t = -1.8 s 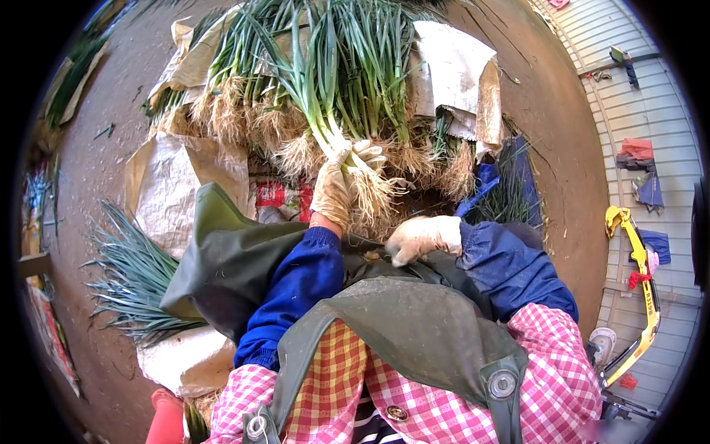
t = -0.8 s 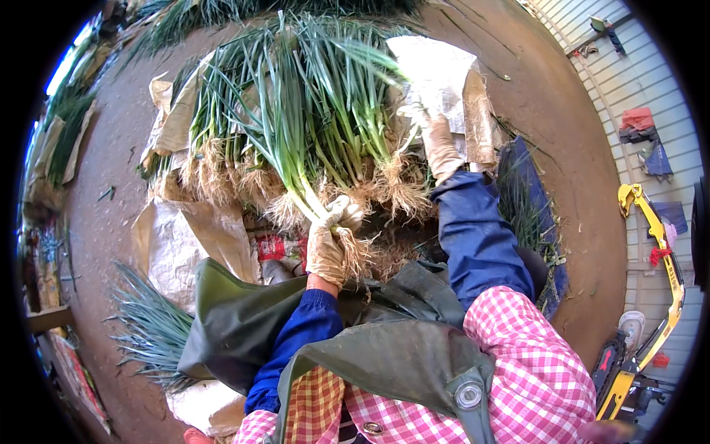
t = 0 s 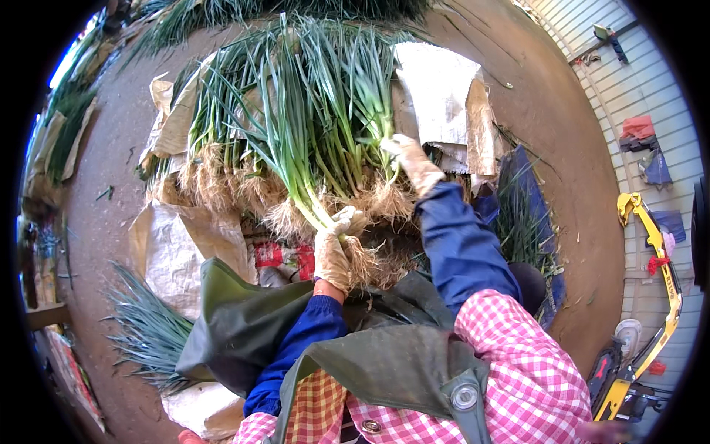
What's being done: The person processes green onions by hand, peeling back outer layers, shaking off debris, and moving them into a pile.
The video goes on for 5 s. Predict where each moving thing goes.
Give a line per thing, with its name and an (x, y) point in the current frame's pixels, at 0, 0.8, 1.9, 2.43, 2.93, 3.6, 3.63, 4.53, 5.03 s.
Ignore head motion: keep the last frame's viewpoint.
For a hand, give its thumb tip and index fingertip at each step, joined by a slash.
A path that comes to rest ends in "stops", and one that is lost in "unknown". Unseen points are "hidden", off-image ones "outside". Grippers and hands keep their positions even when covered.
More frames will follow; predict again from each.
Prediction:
bunch of green onions: (295, 178) (341, 166) (336, 168) (328, 173) (338, 165) stops
thin green onion: hidden (416, 138) (390, 131) (403, 160) (390, 171) (492, 191) (510, 194) hidden hidden
left hand: (346, 221)/(350, 210) (389, 228)/(400, 216) (369, 216)/(370, 216) (361, 216)/(362, 216) (367, 215)/(372, 212) (358, 213)/(364, 211) (360, 212)/(364, 210) (361, 221)/(365, 220) (356, 219)/(361, 218)
right hand: (385, 141)/(384, 143) (426, 170)/(415, 181) (367, 170)/(382, 165) (392, 199)/(390, 194) (379, 227)/(382, 219) (536, 248)/(533, 238) (556, 242)/(554, 233) (379, 234)/(374, 230) (385, 312)/(384, 313)

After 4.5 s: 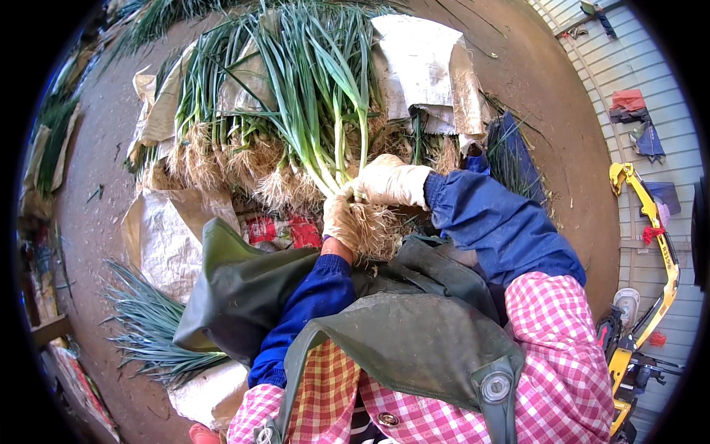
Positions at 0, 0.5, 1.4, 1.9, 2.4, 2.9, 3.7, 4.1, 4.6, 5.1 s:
bunch of green onions: (324, 135) (321, 136) (330, 135) (327, 127) (315, 128) (317, 125) (321, 127) (320, 124) (319, 130) (312, 127)
green onion outer leaf: hidden hidden hidden hidden hidden hidden (430, 113) (369, 98) (387, 117) (419, 130)
right hand: (369, 196)/(364, 193) (382, 274)/(380, 275) (371, 229)/(365, 229) (384, 155)/(377, 166) (333, 141)/(334, 147) (319, 124)/(325, 130) (425, 126)/(415, 118) (347, 104)/(346, 119) (354, 115)/(350, 118) (422, 146)/(416, 156)

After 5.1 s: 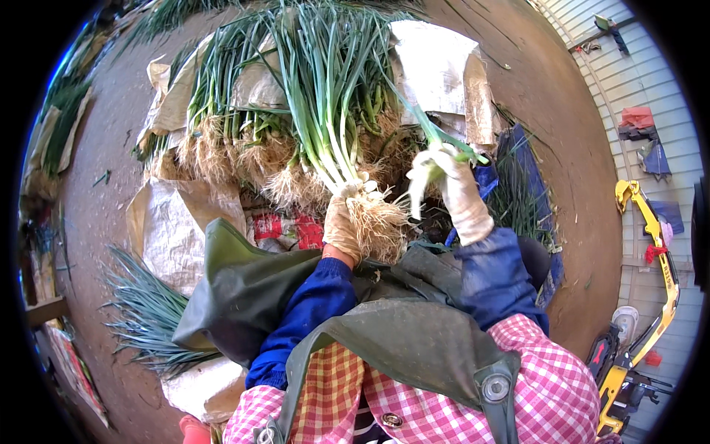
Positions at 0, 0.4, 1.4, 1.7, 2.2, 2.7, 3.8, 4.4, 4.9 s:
bunch of green onions: (328, 128) (334, 127) (345, 135) (347, 126) (336, 137) (340, 136) (346, 153) stops
green onion outer leaf: (435, 138) (391, 144) (412, 150) (409, 154) (414, 172) (554, 212) hidden hidden hidden
left hand: (357, 185)/(365, 176) (357, 186)/(367, 182) (357, 190)/(369, 185) (361, 183)/(371, 179) (364, 184)/(370, 185) (367, 173)/(386, 165) (384, 193)/(396, 187) (382, 193)/(394, 173) (378, 190)/(394, 174)
right hand: (437, 154)/(430, 163) (353, 164)/(346, 167) (378, 167)/(371, 168) (374, 175)/(371, 176) (387, 201)/(376, 187) (569, 233)/(576, 226) (380, 209)/(373, 208) (436, 222)/(439, 220) (395, 209)/(384, 208)

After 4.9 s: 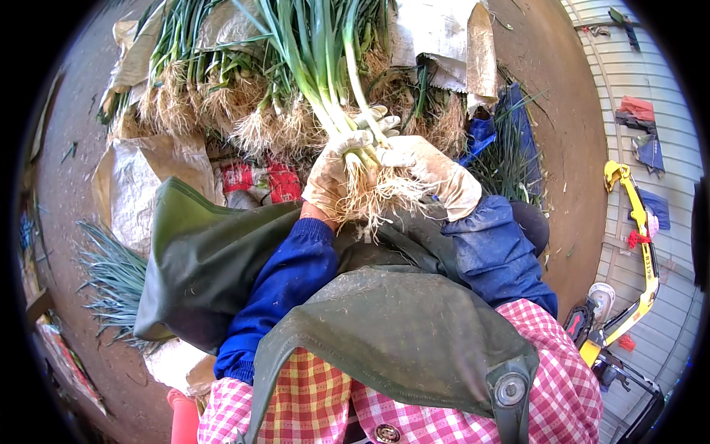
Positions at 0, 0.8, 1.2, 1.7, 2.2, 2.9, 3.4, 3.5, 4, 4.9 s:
bunch of green onions: (330, 94) (322, 90) (323, 90) (332, 88) (330, 84) (316, 88) (305, 88) (308, 84) (296, 83) (231, 84)
handful of unpeeled green onions: hidden hidden hidden hidden hidden hidden hidden hidden (374, 55) (361, 25)
left hand: (363, 135)/(382, 117) (365, 130)/(383, 132) (369, 131)/(387, 132) (361, 125)/(385, 122) (367, 126)/(387, 122) (376, 139)/(385, 138) (348, 118)/(356, 115) (342, 118)/(353, 114) (363, 142)/(369, 129) (289, 118)/(290, 110)
right hand: (382, 158)/(368, 156) (384, 160)/(383, 158) (397, 157)/(378, 151) (425, 144)/(429, 154) (381, 164)/(385, 160) (391, 166)/(392, 165) (416, 132)/(396, 139) (417, 137)/(384, 141) (377, 130)/(365, 136) (382, 56)/(377, 59)

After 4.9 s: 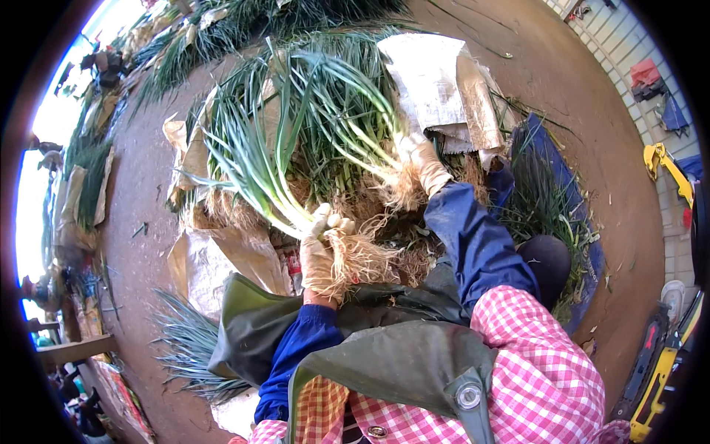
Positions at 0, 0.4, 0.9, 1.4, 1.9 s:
bunch of green onions: (277, 194) (309, 186) (310, 189) (319, 185) (317, 190)
handful of unpeeled green onions: (361, 128) (368, 141) (346, 154) (348, 152) (348, 161)
left hand: (325, 215)/(327, 208) (357, 208)/(362, 202) (359, 216)/(363, 213) (366, 215)/(359, 208) (363, 219)/(350, 208)
right hand: (394, 140)/(392, 143) (370, 167)/(366, 170) (351, 193)/(355, 188) (353, 167)/(366, 162) (347, 221)/(356, 225)

